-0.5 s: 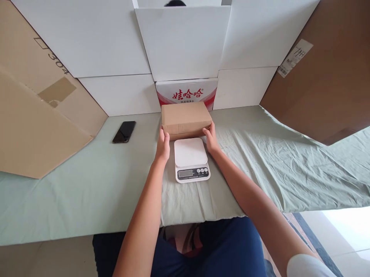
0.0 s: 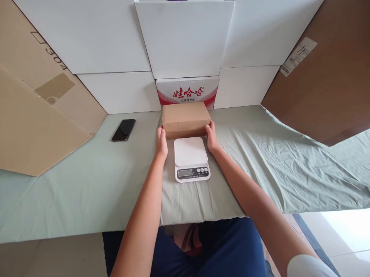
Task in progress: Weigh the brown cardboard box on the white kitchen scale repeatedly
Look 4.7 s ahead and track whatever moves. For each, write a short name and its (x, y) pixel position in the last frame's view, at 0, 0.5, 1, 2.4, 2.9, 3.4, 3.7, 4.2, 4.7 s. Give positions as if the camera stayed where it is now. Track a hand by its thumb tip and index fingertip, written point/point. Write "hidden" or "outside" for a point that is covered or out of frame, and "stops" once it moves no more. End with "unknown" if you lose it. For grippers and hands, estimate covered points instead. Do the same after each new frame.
small brown cardboard box: (186, 120) (186, 120) (186, 120) (186, 120) (186, 120) (186, 115) (188, 120) (191, 138) (191, 138)
right hand: (207, 125)/(206, 119) (209, 125)/(208, 118) (217, 125)/(216, 120) (216, 124)/(213, 123) (206, 128)/(206, 121) (204, 129)/(208, 116) (213, 136)/(217, 121) (214, 152)/(216, 134) (214, 153)/(216, 134)

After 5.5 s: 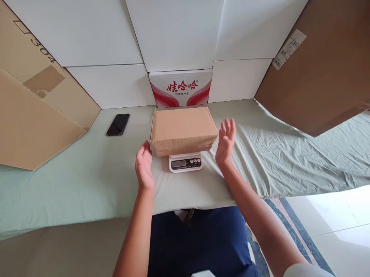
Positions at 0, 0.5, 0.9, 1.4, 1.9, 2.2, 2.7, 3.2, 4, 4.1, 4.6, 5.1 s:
small brown cardboard box: (184, 131) (184, 131) (183, 130) (183, 130) (183, 131) (183, 131) (183, 131) (184, 130) (183, 118) (183, 109) (180, 111) (180, 113)
left hand: (138, 158)/(146, 142) (133, 159)/(142, 143) (144, 159)/(152, 143) (145, 160)/(153, 144) (131, 158)/(141, 143) (130, 158)/(142, 142) (134, 157)/(144, 142) (145, 161)/(152, 142) (149, 146)/(154, 130) (148, 132)/(156, 120) (156, 121)/(160, 116) (140, 120)/(146, 115)
right hand: (223, 135)/(231, 119) (229, 132)/(229, 122) (221, 135)/(215, 121) (216, 138)/(211, 122) (226, 131)/(223, 119) (227, 131)/(223, 120) (224, 131)/(219, 121) (218, 137)/(217, 121) (209, 132)/(208, 118) (208, 122)/(208, 108) (199, 115)/(201, 108) (211, 112)/(214, 105)

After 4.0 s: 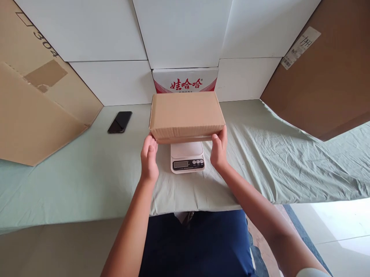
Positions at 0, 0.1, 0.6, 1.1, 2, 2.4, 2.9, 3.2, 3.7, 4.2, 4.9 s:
small brown cardboard box: (187, 118) (187, 108) (184, 110) (184, 112) (184, 112) (184, 112) (186, 105) (191, 124) (189, 130) stops
left hand: (151, 146)/(156, 129) (151, 131)/(158, 119) (158, 120)/(163, 115) (143, 118)/(149, 113) (154, 119)/(161, 115) (159, 120)/(167, 115) (153, 135)/(161, 118) (155, 162)/(161, 139) (154, 166)/(159, 143) (155, 165)/(159, 143) (153, 164)/(155, 141)
right hand: (214, 133)/(214, 118) (213, 123)/(214, 108) (203, 115)/(205, 108) (215, 112)/(219, 105) (212, 114)/(211, 108) (202, 117)/(201, 110) (209, 120)/(212, 103) (214, 144)/(219, 124) (212, 147)/(215, 130) (212, 146)/(215, 130) (215, 145)/(218, 129)

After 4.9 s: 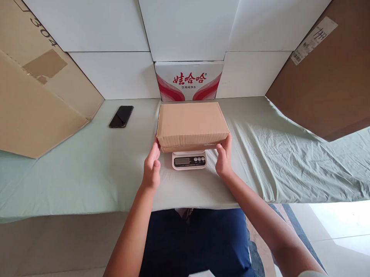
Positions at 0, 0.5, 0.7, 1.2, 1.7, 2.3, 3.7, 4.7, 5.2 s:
small brown cardboard box: (192, 127) (192, 127) (192, 127) (192, 127) (192, 127) (191, 127) (186, 108) stops
left hand: (155, 160)/(157, 137) (139, 157)/(145, 135) unknown
right hand: (218, 143)/(222, 127) (242, 134)/(239, 127) (243, 134)/(239, 127) (242, 134)/(237, 128) (238, 134)/(232, 125) (220, 141)/(215, 130) (246, 110)/(246, 106) (211, 113)/(208, 107) (207, 114)/(207, 106)

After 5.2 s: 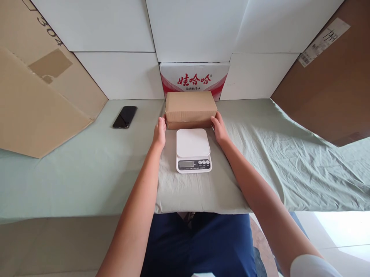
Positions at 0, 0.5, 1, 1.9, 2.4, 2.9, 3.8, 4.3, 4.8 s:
small brown cardboard box: (190, 110) (190, 110) (190, 110) (189, 109) (191, 110) (191, 110) (197, 129) stops
left hand: (158, 116)/(168, 113) (154, 115)/(163, 112) (155, 115)/(164, 112) (160, 115)/(169, 113) (162, 117)/(170, 113) (163, 118)/(173, 115) (160, 159)/(167, 138) (144, 157)/(151, 136) (138, 155)/(148, 135)
right hand: (212, 116)/(212, 108) (201, 161)/(204, 132) (202, 162)/(203, 132) (204, 124)/(207, 112) (205, 124)/(211, 113) (203, 124)/(208, 111) (216, 153)/(224, 130) (239, 141)/(246, 125) (254, 135)/(249, 130)

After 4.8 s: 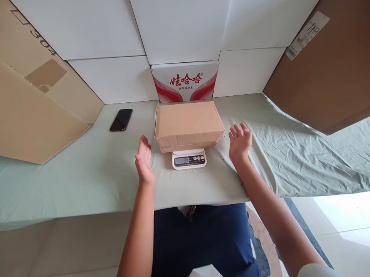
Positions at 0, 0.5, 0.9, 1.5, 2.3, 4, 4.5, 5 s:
small brown cardboard box: (188, 127) (188, 127) (188, 127) (188, 127) (188, 127) (188, 127) (188, 127) (185, 106)
left hand: (134, 154)/(143, 136) (134, 154)/(144, 136) (135, 154)/(144, 136) (137, 154)/(146, 136) (141, 155)/(149, 136) (136, 117)/(141, 111) (152, 117)/(158, 114) (162, 119)/(167, 115)
right hand: (244, 129)/(241, 124) (242, 128)/(236, 126) (242, 128)/(235, 126) (244, 128)/(235, 126) (243, 126)/(235, 126) (223, 110)/(226, 107) (216, 112)/(216, 106) (204, 118)/(205, 105)

